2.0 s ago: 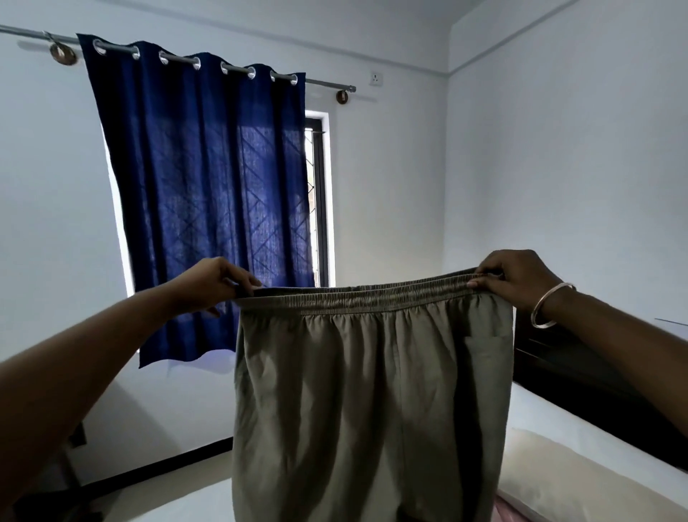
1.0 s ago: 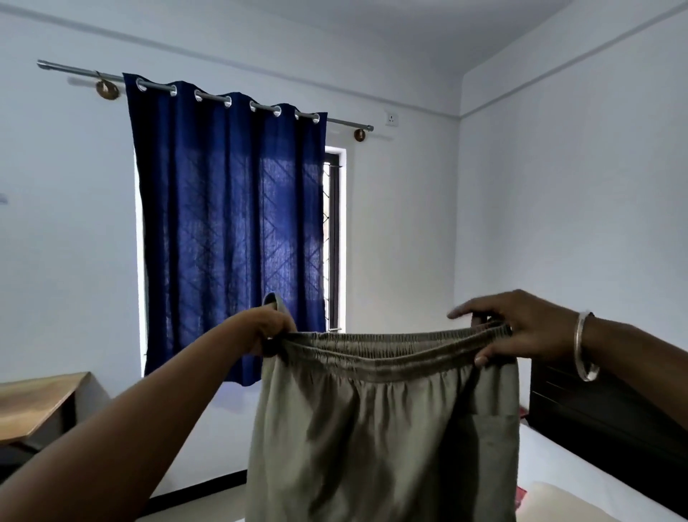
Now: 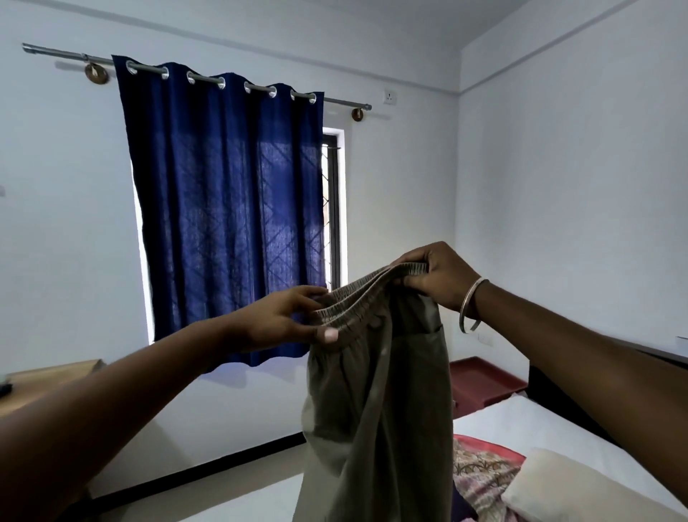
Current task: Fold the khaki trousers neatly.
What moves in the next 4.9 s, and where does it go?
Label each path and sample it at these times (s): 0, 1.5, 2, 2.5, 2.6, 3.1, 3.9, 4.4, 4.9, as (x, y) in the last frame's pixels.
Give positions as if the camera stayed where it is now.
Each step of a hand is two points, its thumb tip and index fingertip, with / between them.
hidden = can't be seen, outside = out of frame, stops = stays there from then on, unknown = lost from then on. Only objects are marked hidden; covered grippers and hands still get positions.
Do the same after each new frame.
khaki trousers: (378, 409) (307, 451) (318, 482) (331, 519) outside outside outside outside outside
left hand: (343, 334)/(340, 336) (253, 314)/(260, 304) unknown
right hand: (396, 284)/(385, 272) (331, 307)/(332, 304) unknown

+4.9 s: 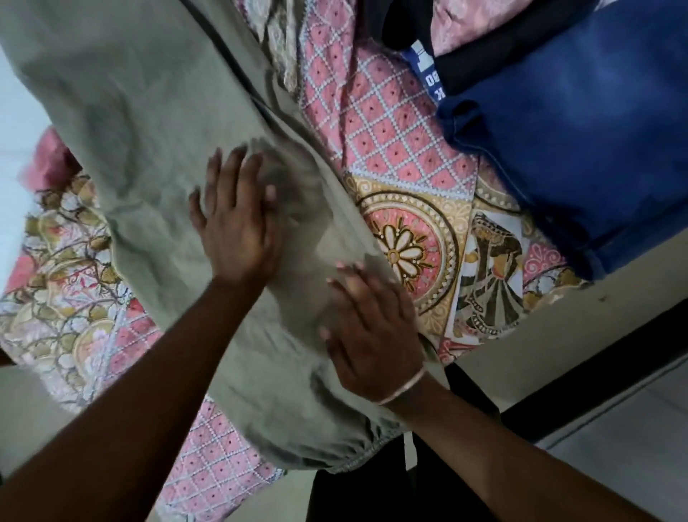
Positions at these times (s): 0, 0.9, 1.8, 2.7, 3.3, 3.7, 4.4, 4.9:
khaki trousers: (231, 205) (231, 205) (210, 173) (215, 151) (169, 54) (171, 61) (178, 47) (178, 47)
left hand: (265, 192)/(252, 157) (245, 154)/(225, 116) (211, 3)/outside outside outside outside outside outside
right hand: (328, 324)/(333, 277) (292, 192)/(302, 148) (324, 164)/(325, 173) outside outside outside outside outside

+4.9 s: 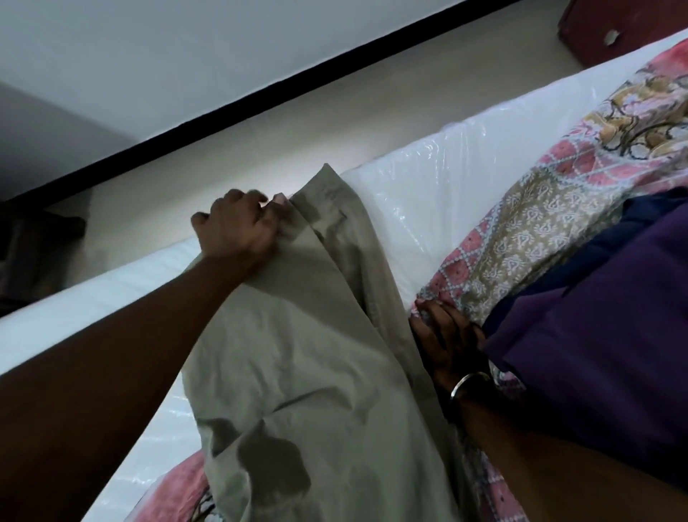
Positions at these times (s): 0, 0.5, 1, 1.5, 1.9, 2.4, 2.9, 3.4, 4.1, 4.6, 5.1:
khaki trousers: (323, 398) (317, 396) (336, 380) (327, 410) outside outside outside outside outside outside outside
left hand: (278, 197)/(265, 195) (292, 167)/(282, 165) (325, 173)/(317, 177) (313, 199)/(296, 190) (302, 327)/(281, 290) outside outside outside outside outside outside
right hand: (415, 343)/(411, 312) (415, 339)/(413, 308) (422, 342)/(416, 304) (416, 330)/(414, 306) (408, 329)/(409, 293) outside outside outside outside outside outside

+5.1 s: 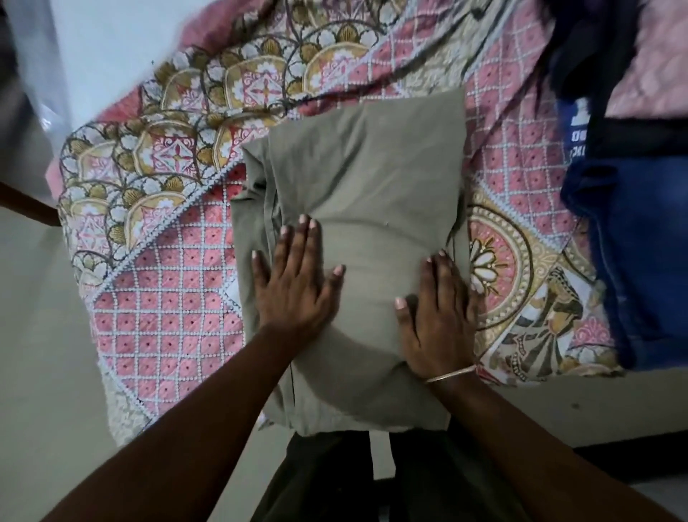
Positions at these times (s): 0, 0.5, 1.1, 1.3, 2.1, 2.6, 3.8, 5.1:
khaki trousers: (360, 264) (362, 283) (351, 373) (357, 367) (375, 365) (403, 368) (392, 370) (634, 254)
left hand: (335, 267)/(311, 223) (298, 150)/(270, 154) (267, 442)/(264, 452) (263, 469)/(278, 446) (319, 387)/(279, 383) (312, 387)/(306, 391) (357, 364)/(349, 339) (680, 214)/(643, 215)
right hand: (402, 296)/(431, 260) (413, 164)/(429, 149) (458, 415)/(430, 391) (467, 434)/(425, 403) (286, 371)/(252, 321) (294, 386)/(290, 340) (451, 328)/(453, 322) outside

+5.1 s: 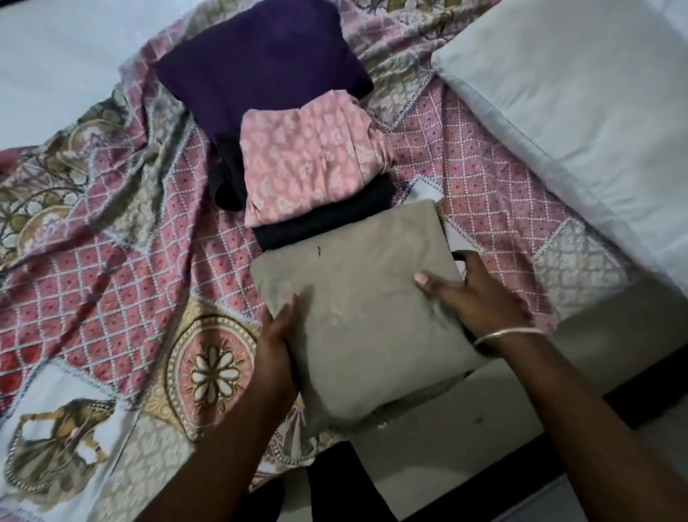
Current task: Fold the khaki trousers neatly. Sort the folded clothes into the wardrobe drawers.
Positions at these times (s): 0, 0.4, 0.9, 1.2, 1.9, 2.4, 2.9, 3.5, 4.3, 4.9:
khaki trousers: (365, 307) (357, 311) (380, 298) (383, 296) (393, 307) stops
left hand: (301, 299)/(311, 292) (351, 359)/(329, 330) (309, 326)/(353, 336) (314, 325)/(354, 343) (366, 348)/(364, 289) outside outside outside outside outside
right hand: (414, 275)/(436, 259) (402, 306)/(455, 256) (320, 435)/(334, 332) (324, 384)/(325, 359) (330, 437)/(370, 359) outside outside outside outside outside

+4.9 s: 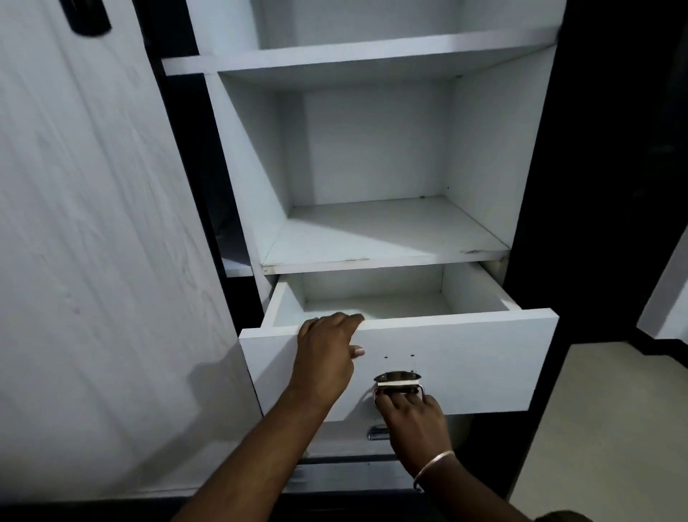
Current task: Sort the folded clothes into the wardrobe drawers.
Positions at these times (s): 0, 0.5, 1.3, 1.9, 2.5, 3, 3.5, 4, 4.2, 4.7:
white top wardrobe drawer: (398, 364) (401, 390) (407, 429) hidden hidden hidden hidden hidden hidden outside
left hand: (351, 348)/(361, 319) (358, 373)/(363, 340) (352, 411)/(350, 368) unknown
right hand: (401, 434)/(384, 405) (416, 368)/(437, 337) (421, 401)/(440, 367) outside unknown

